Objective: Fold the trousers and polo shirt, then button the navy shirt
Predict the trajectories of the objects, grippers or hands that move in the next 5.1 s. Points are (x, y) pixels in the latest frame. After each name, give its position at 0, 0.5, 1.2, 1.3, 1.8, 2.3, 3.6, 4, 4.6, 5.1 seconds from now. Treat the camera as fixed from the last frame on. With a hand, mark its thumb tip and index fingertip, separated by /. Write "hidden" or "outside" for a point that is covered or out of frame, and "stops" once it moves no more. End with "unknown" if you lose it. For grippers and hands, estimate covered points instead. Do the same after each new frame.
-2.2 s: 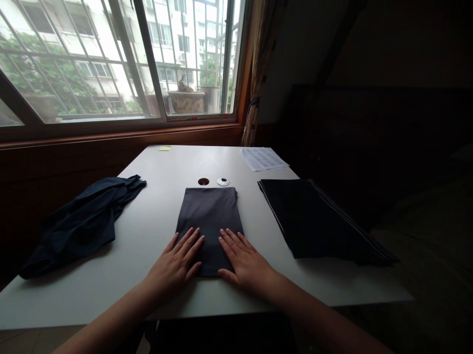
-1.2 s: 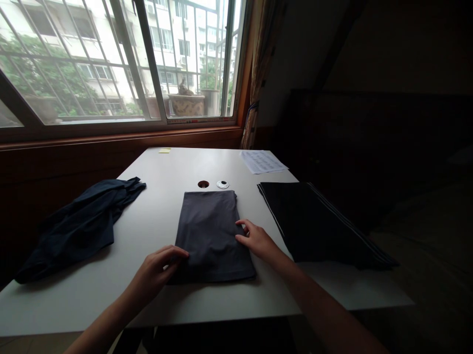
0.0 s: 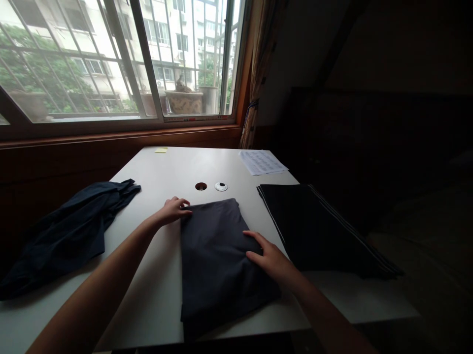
folded dark grey trousers: (222, 258) (245, 262) (295, 239) (310, 227) (324, 209) (315, 214) (313, 224) (308, 225) (310, 223) (311, 220)
left hand: (193, 212)/(189, 206) (210, 213)/(203, 213) (243, 185)/(235, 186) (255, 177)/(247, 178) (278, 163)/(272, 164) (270, 183)/(257, 184) (296, 240)/(276, 212) (272, 205)/(258, 195) (269, 183)/(265, 185) (275, 192)/(265, 187)
right hand: (250, 253)/(244, 233) (271, 261)/(262, 254) (333, 244)/(314, 230) (346, 231)/(330, 218) (355, 199)/(344, 195) (338, 205)/(333, 203) (341, 236)/(340, 227) (320, 206)/(321, 203) (309, 184)/(314, 177) (313, 193)/(318, 188)

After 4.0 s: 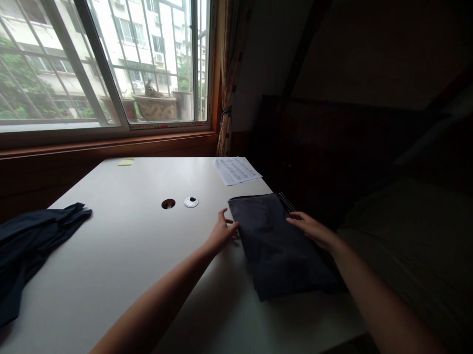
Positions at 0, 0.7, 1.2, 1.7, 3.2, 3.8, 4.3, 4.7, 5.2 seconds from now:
left hand: (241, 222)/(228, 210) (239, 197)/(236, 199) (244, 207)/(235, 201) (268, 253)/(266, 243) (269, 274)/(277, 264) (286, 272)/(284, 253) (270, 241)/(264, 222) (272, 243)/(264, 222) (262, 211)/(255, 200)
right hand: (287, 219)/(289, 215) (277, 195)/(281, 187) (280, 205)/(287, 198) (298, 237)/(297, 217) (260, 235)/(254, 221) (278, 212)/(279, 202) (263, 205)/(262, 196) (267, 200)/(268, 193) (267, 201)/(267, 194)

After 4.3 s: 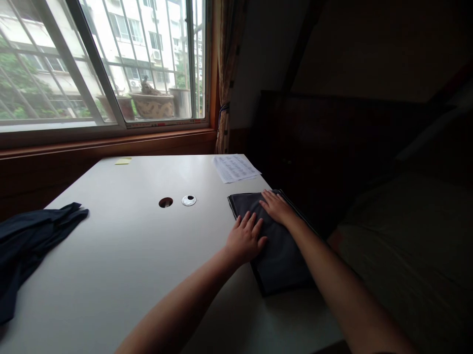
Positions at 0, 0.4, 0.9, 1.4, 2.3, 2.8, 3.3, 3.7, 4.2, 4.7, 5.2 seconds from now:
left hand: (268, 239)/(263, 220) (270, 241)/(262, 220) (260, 209)/(253, 198) (242, 206)/(235, 196) (272, 242)/(261, 221) (293, 291)/(287, 254) (272, 342)/(272, 286) (194, 323)/(212, 288) (171, 287)/(182, 263) (169, 290)/(181, 265) unknown
right hand: (261, 202)/(261, 193) (265, 197)/(267, 191) (265, 198)/(266, 191) (279, 196)/(281, 193) (276, 203)/(276, 195) (281, 239)/(274, 225) (310, 232)/(306, 216) (256, 250)/(254, 226) (269, 273)/(266, 247) (303, 256)/(296, 237) (291, 244)/(295, 228)

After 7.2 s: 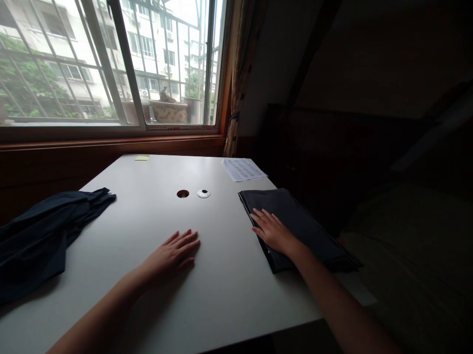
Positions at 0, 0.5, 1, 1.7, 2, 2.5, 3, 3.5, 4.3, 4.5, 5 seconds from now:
navy button-up shirt: (40, 238) (40, 238) (40, 238) (40, 238) (40, 238) (40, 238) (40, 238) (40, 238) (40, 238) (12, 250) (58, 246)
left hand: (192, 261)/(201, 242) (191, 261)/(202, 242) (192, 261)/(201, 242) (192, 261)/(202, 242) (192, 261)/(202, 243) (192, 261)/(202, 243) (192, 261)/(202, 243) (192, 260)/(201, 243) (92, 221)/(83, 210) (61, 231)/(35, 226) (89, 245)/(89, 230)
right hand: (254, 228)/(250, 215) (253, 242)/(248, 235) (277, 220)/(277, 211) (295, 249)/(290, 240) (288, 236)/(286, 231) (255, 233)/(255, 216) (263, 250)/(262, 230) (259, 245)/(252, 236) (221, 243)/(215, 240) (220, 244)/(214, 239) (218, 246)/(213, 244)

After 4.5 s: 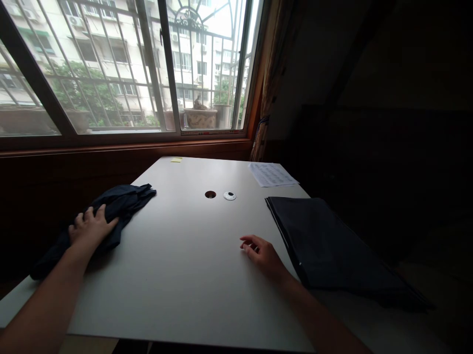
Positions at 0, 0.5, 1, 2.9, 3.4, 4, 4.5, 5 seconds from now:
navy button-up shirt: (92, 224) (119, 226) (210, 257) (167, 244) (154, 244) (170, 223) (165, 221) (217, 211)
left hand: (120, 215)/(105, 209) (138, 229)/(138, 217) (196, 287)/(216, 277) unknown
right hand: (246, 247)/(240, 241) (244, 248)/(239, 245) (239, 254)/(239, 232) (251, 252)/(246, 244) (220, 230)/(214, 230) (248, 192)/(241, 189) (183, 238)/(185, 223) (255, 176)/(252, 177)

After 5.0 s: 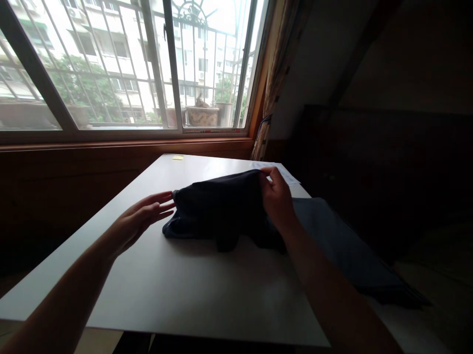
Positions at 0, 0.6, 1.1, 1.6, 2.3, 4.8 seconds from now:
navy button-up shirt: (225, 208) (242, 217) (223, 230) (204, 243) (204, 262) (210, 254)
left hand: (159, 204)/(170, 195) (184, 224)/(183, 219) unknown
right hand: (261, 175)/(257, 176) (278, 184)/(276, 187) unknown

